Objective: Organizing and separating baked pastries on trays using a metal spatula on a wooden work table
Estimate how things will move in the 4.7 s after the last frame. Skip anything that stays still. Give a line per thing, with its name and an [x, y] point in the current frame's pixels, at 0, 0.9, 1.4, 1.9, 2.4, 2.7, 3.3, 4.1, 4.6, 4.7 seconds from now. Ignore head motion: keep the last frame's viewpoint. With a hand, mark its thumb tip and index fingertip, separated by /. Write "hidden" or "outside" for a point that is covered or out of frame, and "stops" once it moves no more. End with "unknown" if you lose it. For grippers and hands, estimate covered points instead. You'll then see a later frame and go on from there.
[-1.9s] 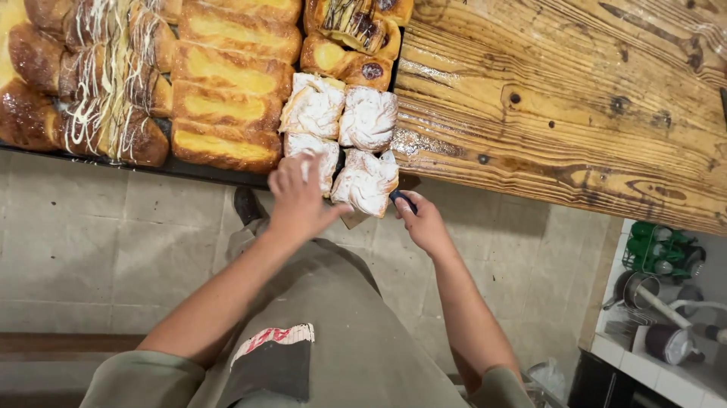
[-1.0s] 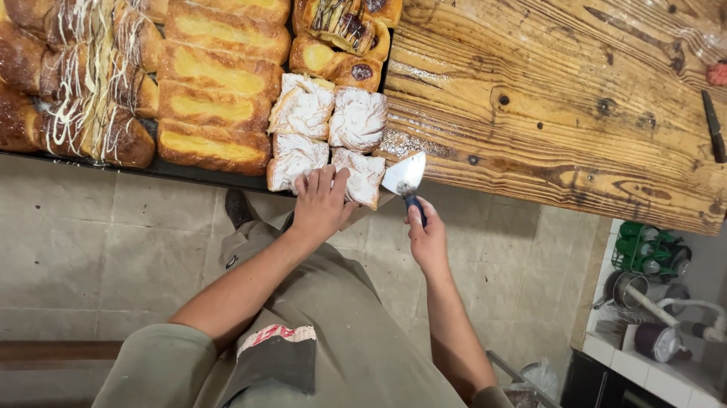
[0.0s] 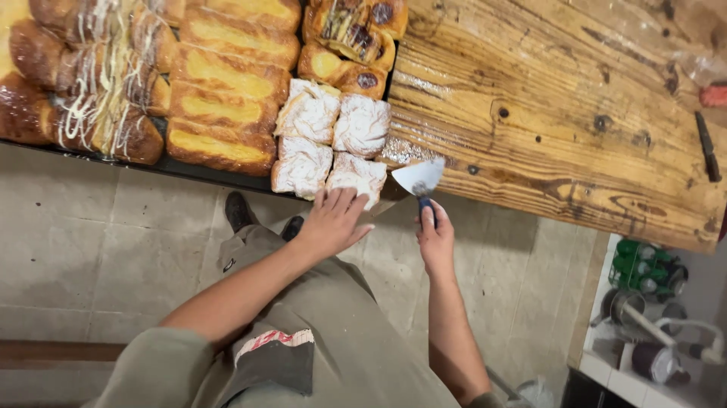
metal spatula with dark blue handle: [423, 195] [409, 131] [402, 137] [402, 137] [405, 127] [402, 131] [189, 214] [176, 163] [208, 160] [202, 160]
row of golden custard pastries: [231, 82] [231, 82] [231, 82] [231, 82] [231, 82] [231, 82] [231, 82] [217, 65] [229, 61] [226, 61]
left hand: [368, 226]/[364, 198] [181, 270]/[176, 268] [196, 260]/[192, 256] [188, 291]/[182, 290] [124, 312]/[120, 312] [89, 254]/[93, 247] [168, 167]/[165, 127] [162, 149]/[152, 110] [152, 163]/[141, 121] [155, 156]/[140, 116]
right hand: [427, 209]/[426, 201] [418, 155]/[431, 143] [395, 185]/[390, 162] [409, 208]/[407, 194] [404, 152]/[417, 147] [407, 154]/[421, 153] [247, 257]/[266, 251] [194, 172]/[228, 164] [222, 162]/[229, 161] [214, 161]/[224, 160]

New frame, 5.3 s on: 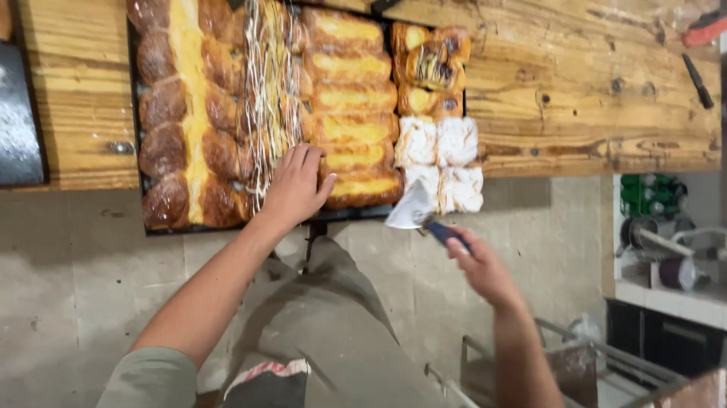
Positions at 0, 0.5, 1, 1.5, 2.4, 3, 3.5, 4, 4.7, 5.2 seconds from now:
metal spatula with dark blue handle: [427, 222] outside outside outside outside outside [350, 154] [192, 283] [139, 265] [122, 252]
left hand: [333, 179]/[325, 157] [334, 14]/[315, 2] outside/[335, 17] outside/[338, 4] outside/[335, 7] [342, 20]/outside [196, 239]/[187, 233] [159, 235]/[136, 201] [121, 206]/[117, 191] [125, 205]/[133, 199]
right hand: [452, 243]/[447, 231] [461, 15]/outside outside outside [379, 21]/[380, 27] outside [400, 193]/[380, 172] [262, 309]/[249, 296] [223, 276]/[217, 275] [179, 256]/[178, 266]

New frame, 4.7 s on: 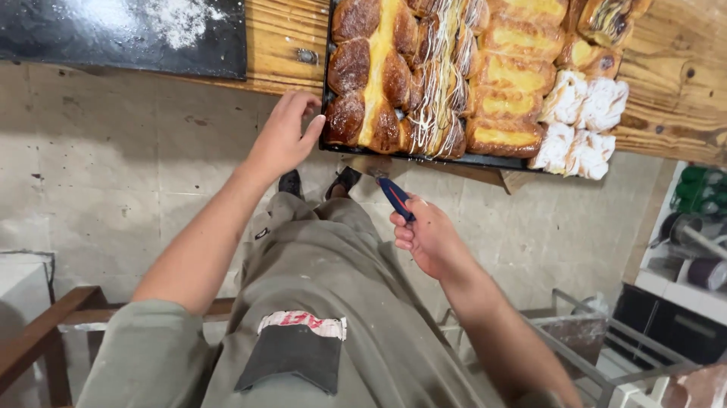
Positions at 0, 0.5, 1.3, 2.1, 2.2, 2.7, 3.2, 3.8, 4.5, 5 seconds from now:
metal spatula with dark blue handle: [383, 180] [360, 169] [355, 166] [353, 140] [352, 143] [383, 198] outside outside outside outside
row of dark glazed buns with custard stripe: [377, 51] [377, 51] [375, 57] [374, 35] [375, 36] [378, 28] [378, 28] [378, 28] [383, 36] [387, 35]
left hand: [322, 119]/[319, 104] [315, 119]/[315, 114] [338, 143]/[327, 106] [348, 135]/[335, 99] [349, 137]/[336, 99] [336, 151]/[326, 114] outside outside outside outside
right hand: [406, 202]/[395, 200] [363, 176]/[357, 185] [356, 183]/[361, 177] [348, 132]/[344, 131] [345, 134]/[337, 137] [407, 217]/[401, 214] outside outside outside outside

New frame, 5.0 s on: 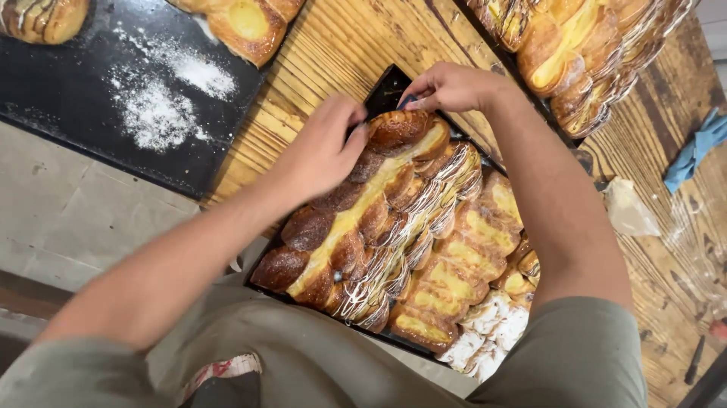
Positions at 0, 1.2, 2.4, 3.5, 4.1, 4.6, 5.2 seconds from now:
metal spatula with dark blue handle: [408, 103] [372, 137] [382, 105] [362, 370] [350, 333] [347, 321] [356, 331]
row of dark glazed buns with custard stripe: [358, 210] [364, 207] [351, 194] stops
row of pastries with white icing drizzle: [409, 236] [409, 236] [409, 236] [409, 236] [400, 247] [401, 237] [406, 235]
left hand: [362, 129]/[364, 123] [353, 208]/[335, 172] [306, 254]/[313, 221] [324, 321]/[360, 309] [330, 322]/[361, 302] [333, 321]/[356, 296] [332, 320]/[354, 298]
right hand: [407, 110]/[398, 107] [382, 128]/[370, 135] [465, 159]/[461, 154] outside/[367, 396] [344, 364]/[343, 350] [360, 321]/[353, 313] [353, 352]/[350, 339]

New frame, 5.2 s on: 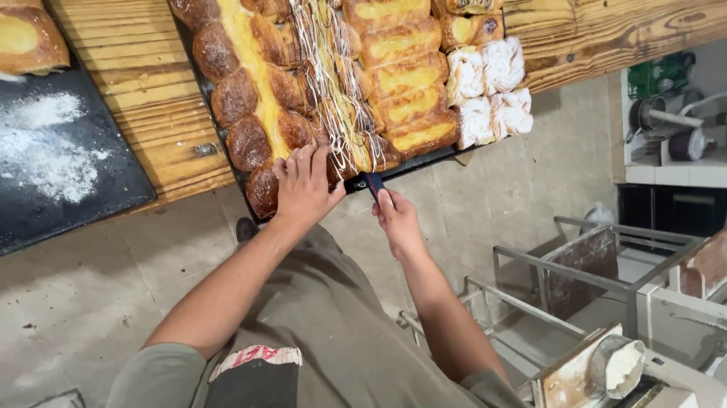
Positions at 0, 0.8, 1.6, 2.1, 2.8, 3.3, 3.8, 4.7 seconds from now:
metal spatula with dark blue handle: [373, 180] [441, 212] outside outside outside outside outside [434, 146]
left hand: [339, 184]/[327, 149] [301, 224]/[300, 206] outside outside outside outside outside [245, 210]/[242, 203]
right hand: [382, 193]/[376, 191] [468, 248]/[460, 236] outside outside outside outside outside [476, 166]/[463, 175]

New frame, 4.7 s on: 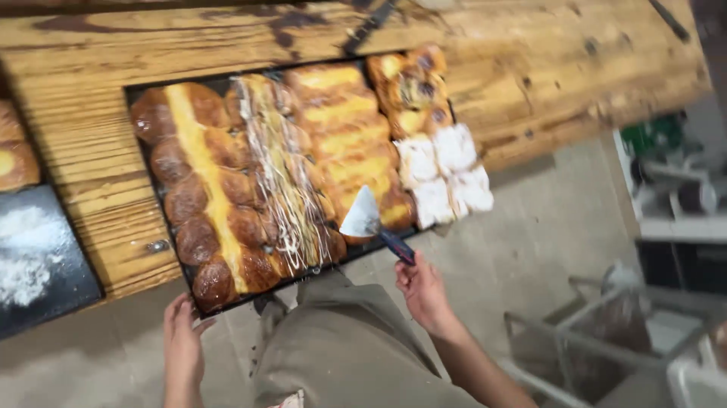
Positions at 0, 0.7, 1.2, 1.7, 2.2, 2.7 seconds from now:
metal spatula with dark blue handle: [378, 230] [516, 187] [503, 123] stops
black baking tray of assorted pastries: [304, 170] [304, 170] [304, 170] [304, 170] [293, 171] [291, 206]
square powdered-sugar pastry: [470, 192] [470, 192] [470, 192] [470, 192] [470, 192] [482, 271]
row of golden custard pastries: [346, 147] [346, 147] [346, 147] [346, 147] [346, 147] [364, 201]
row of pastries with white icing drizzle: [282, 176] [282, 176] [282, 176] [282, 176] [282, 176] [293, 217]
left hand: [182, 304]/[184, 295] [211, 330]/[235, 304] [276, 361]/[290, 341] [365, 275]/[391, 245] [391, 246]/[410, 218] [406, 312]/[402, 270]
right hand: [420, 250]/[408, 259] [521, 214]/[507, 210] [508, 147]/[503, 152] [494, 184]/[470, 183] [496, 178]/[468, 189] [492, 213]/[476, 234]

